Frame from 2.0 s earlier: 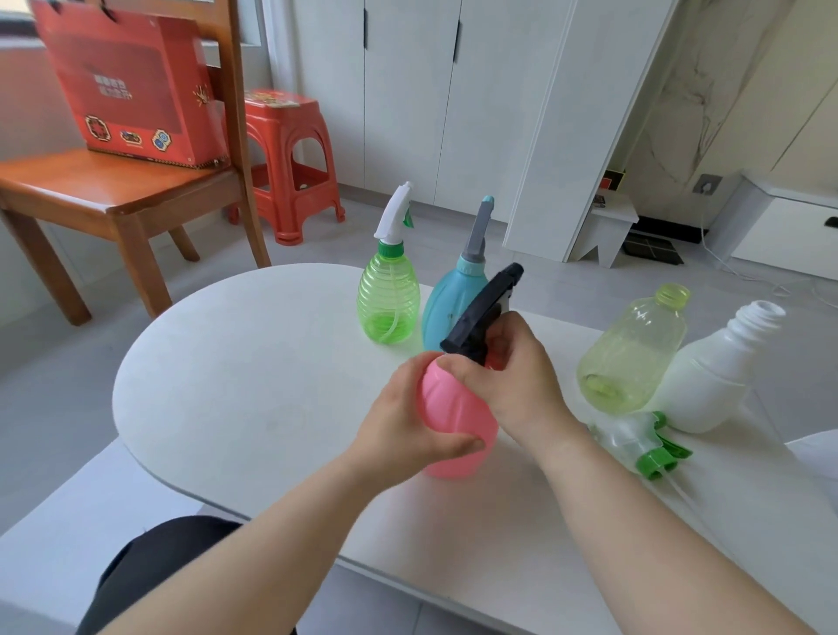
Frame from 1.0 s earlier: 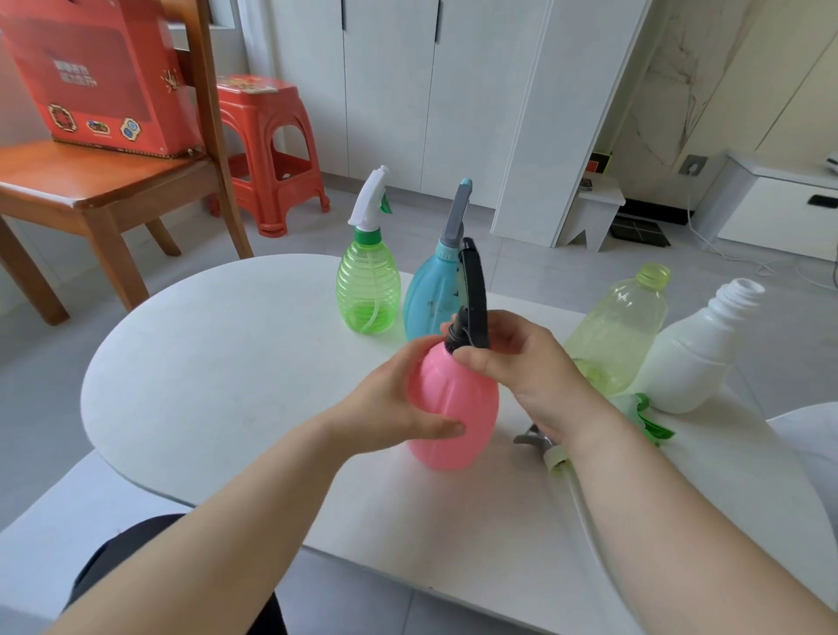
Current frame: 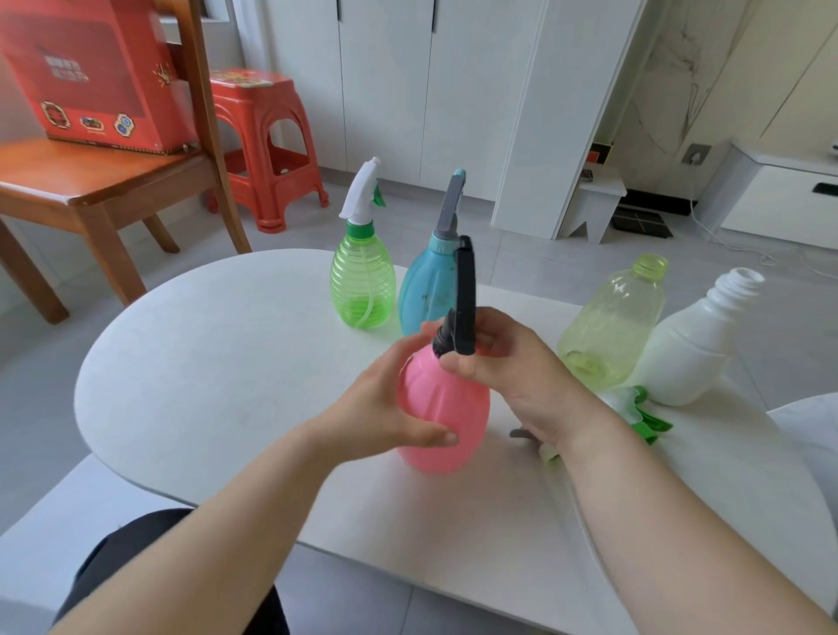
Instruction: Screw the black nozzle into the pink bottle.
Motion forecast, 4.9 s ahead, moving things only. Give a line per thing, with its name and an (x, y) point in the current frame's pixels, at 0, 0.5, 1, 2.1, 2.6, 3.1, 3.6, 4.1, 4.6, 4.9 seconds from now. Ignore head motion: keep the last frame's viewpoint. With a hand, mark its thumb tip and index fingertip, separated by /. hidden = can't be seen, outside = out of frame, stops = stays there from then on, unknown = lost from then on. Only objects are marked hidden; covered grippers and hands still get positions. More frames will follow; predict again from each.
pink bottle: (444, 408) (448, 406) (448, 406) (444, 402) (520, 316) stops
black spray nozzle: (462, 297) (463, 298) (463, 293) (470, 296) (586, 211) (558, 225) (556, 224) (553, 226) (550, 236) (550, 236)
gray spray nozzle: (533, 440) (533, 440) (533, 440) (533, 440) (533, 440) (533, 440) (533, 440) (533, 440) (533, 440) (554, 433)
left hand: (458, 443)/(446, 333) (458, 436)/(452, 344) (455, 438)/(450, 354) (470, 433)/(449, 346) (454, 422)/(431, 366) (452, 428)/(442, 378) (453, 427)/(443, 377) (453, 427)/(439, 374) (452, 427)/(438, 378) (447, 431)/(437, 384)
right hand: (431, 359)/(435, 333) (425, 366)/(425, 331) (404, 352)/(435, 354) (430, 329)/(447, 334) (536, 242)/(533, 250) (527, 255)/(528, 270) (522, 256)/(527, 271) (517, 256)/(528, 272) (552, 319)/(584, 325) (535, 428)/(575, 428)

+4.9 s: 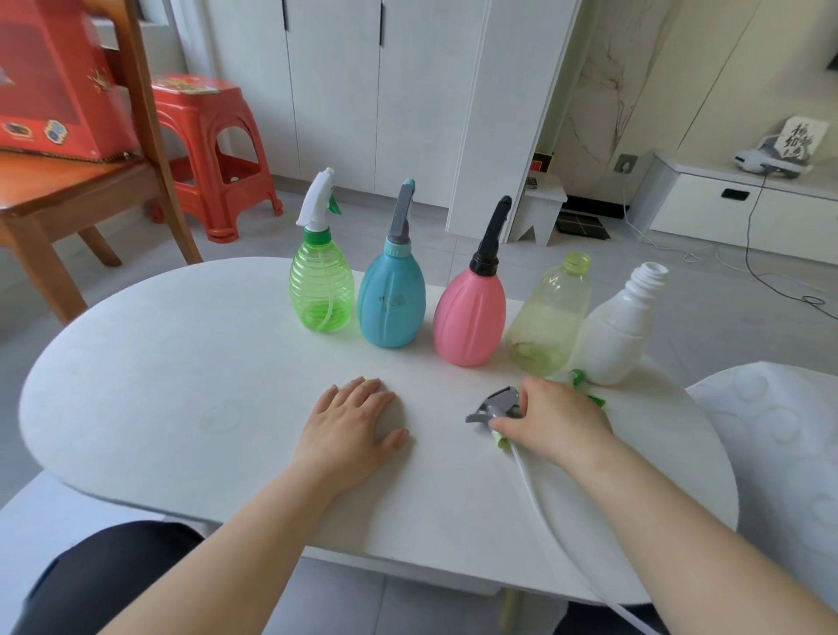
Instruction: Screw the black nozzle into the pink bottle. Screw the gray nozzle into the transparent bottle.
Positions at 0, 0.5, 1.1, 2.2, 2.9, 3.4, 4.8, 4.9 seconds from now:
transparent yellow-green bottle: (550, 318) (550, 318) (550, 318) (583, 290) (319, 397) (328, 390) (348, 386) (352, 385)
gray spray nozzle: (499, 408) (501, 391) (619, 326) (751, 286) (476, 210) (498, 137) (316, 262) (313, 265)
left hand: (408, 421)/(397, 378) (402, 430)/(390, 383) (436, 416)/(435, 388) (620, 287)/(573, 231) (332, 412)/(313, 331) (343, 426)/(320, 343) (367, 413)/(330, 343) (374, 412)/(332, 340)
right hand: (486, 411)/(521, 408) (494, 406)/(511, 413) (587, 348)/(586, 350) (679, 311)/(678, 313) (476, 237)/(473, 236) (520, 143)/(507, 151) (338, 328)/(337, 298) (336, 330)/(338, 303)

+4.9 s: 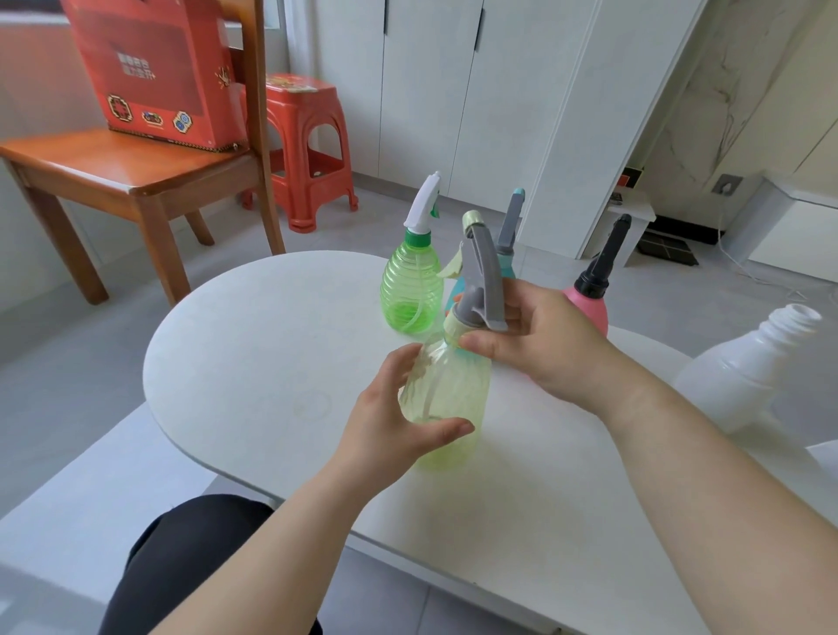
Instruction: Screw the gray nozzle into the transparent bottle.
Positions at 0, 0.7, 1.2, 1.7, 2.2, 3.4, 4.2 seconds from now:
transparent yellow-green bottle: (446, 395) (462, 395) (474, 384) (474, 390) (484, 388) (486, 394) (491, 393)
gray spray nozzle: (479, 279) (496, 273) (505, 270) (510, 269) (523, 274) stops
left hand: (472, 427)/(434, 347) (458, 411)/(445, 323) (504, 395)/(448, 320) (494, 408)/(479, 329) (507, 405)/(473, 313) (492, 413)/(468, 320) (508, 421)/(486, 332)
right hand: (452, 341)/(463, 314) (464, 334)/(474, 304) (464, 315)/(484, 293) (485, 331)/(487, 304) (472, 320)/(503, 301) (480, 327)/(506, 307) (485, 331)/(511, 311)

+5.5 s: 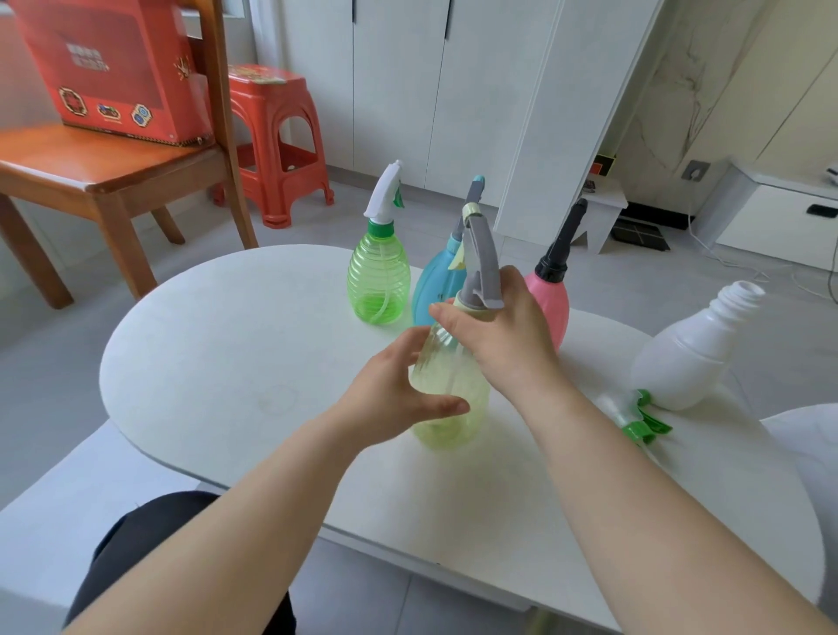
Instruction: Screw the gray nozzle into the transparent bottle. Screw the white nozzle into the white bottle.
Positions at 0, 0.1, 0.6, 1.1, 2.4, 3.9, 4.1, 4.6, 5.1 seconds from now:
transparent yellow-green bottle: (449, 381) (450, 381) (452, 382) (454, 381) (462, 383) (611, 320) (606, 330) (605, 333) (616, 328)
gray spray nozzle: (479, 263) (480, 262) (484, 263) (486, 262) (504, 273) (678, 215) (656, 229) (665, 235) (663, 241)
left hand: (467, 403)/(445, 325) (465, 404)/(444, 324) (471, 403)/(441, 326) (472, 402)/(442, 328) (474, 431)/(453, 354) (495, 432)/(481, 385) stops
right hand: (429, 300)/(470, 294) (431, 301)/(461, 291) (435, 303)/(467, 293) (449, 303)/(467, 293) (443, 313)/(440, 327) (637, 248)/(656, 232) (621, 262)/(637, 243) (612, 274)/(648, 248) (631, 416)/(665, 418)

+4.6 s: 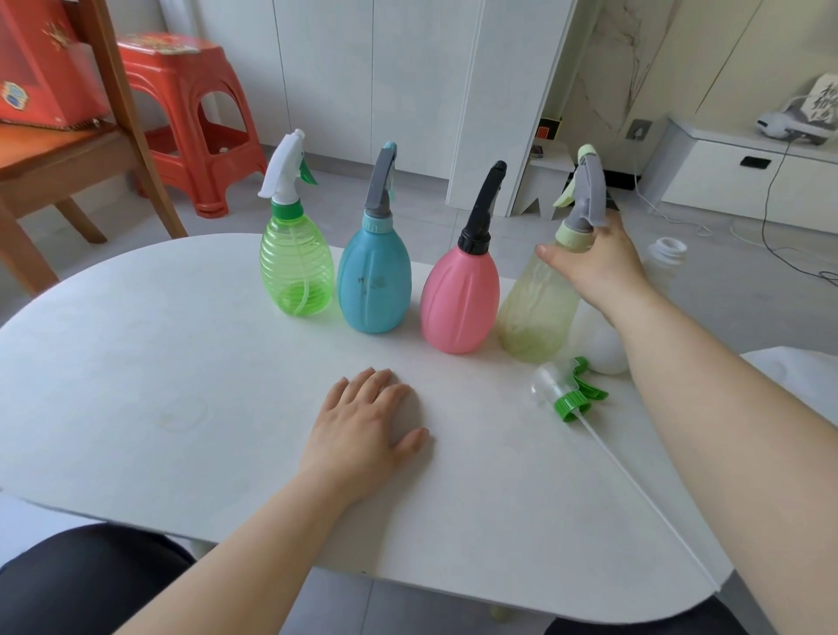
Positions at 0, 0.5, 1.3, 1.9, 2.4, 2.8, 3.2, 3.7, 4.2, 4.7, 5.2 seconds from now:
transparent yellow-green bottle: (540, 302) (552, 291) stops
white bottle: (610, 330) (610, 330) (610, 330) (646, 316) (638, 331) (598, 374) (399, 383) (380, 391) (377, 393) (375, 395) (368, 399)
white and green spray nozzle: (563, 389) (566, 396) (622, 381) (763, 368) outside outside outside (655, 3) outside (374, 241) (350, 254)
left hand: (427, 419)/(412, 369) (425, 419)/(411, 370) (420, 423)/(410, 377) (681, 283)/(634, 239) (687, 288)/(660, 265) (642, 344)/(658, 295) (433, 353)/(430, 304) (407, 358)/(398, 309) (403, 361)/(393, 310) (400, 359)/(389, 310) (396, 365)/(383, 315)
right hand: (535, 240)/(573, 210) (564, 387)/(596, 386) (590, 390)/(617, 389) (702, 374)/(716, 370) (774, 360)/(806, 340) outside (806, 93)/(819, 62) (594, 113)/(588, 84) (604, 62)/(610, 32) (375, 310)/(376, 268) (357, 320)/(364, 272)

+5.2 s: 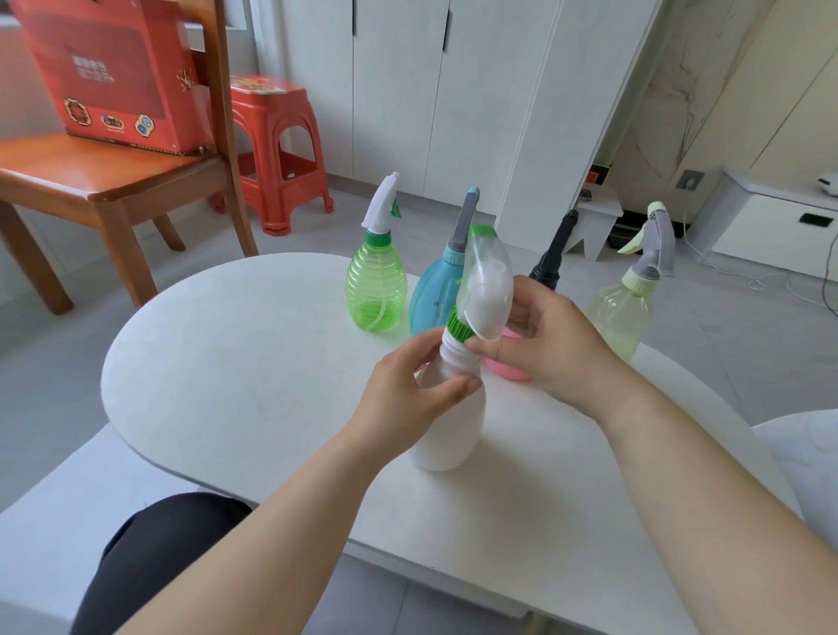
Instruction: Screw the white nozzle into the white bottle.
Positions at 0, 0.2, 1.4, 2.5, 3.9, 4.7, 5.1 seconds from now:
white bottle: (448, 410) (447, 408) (456, 399) (468, 395) (482, 381) (468, 393) (471, 387)
white and green spray nozzle: (483, 285) (483, 290) (494, 280) (509, 280) stops
left hand: (478, 381)/(476, 337) (462, 430)/(461, 351) (448, 429)/(456, 346) (479, 425)/(471, 346) (503, 402)/(461, 342) (477, 429)/(478, 345) (499, 424)/(474, 350)
right hand: (456, 339)/(470, 299) (459, 348)/(461, 309) (453, 335)/(477, 307) (469, 329)/(485, 308) (472, 311)/(503, 301) (475, 334)/(483, 316) (466, 320)/(497, 310)

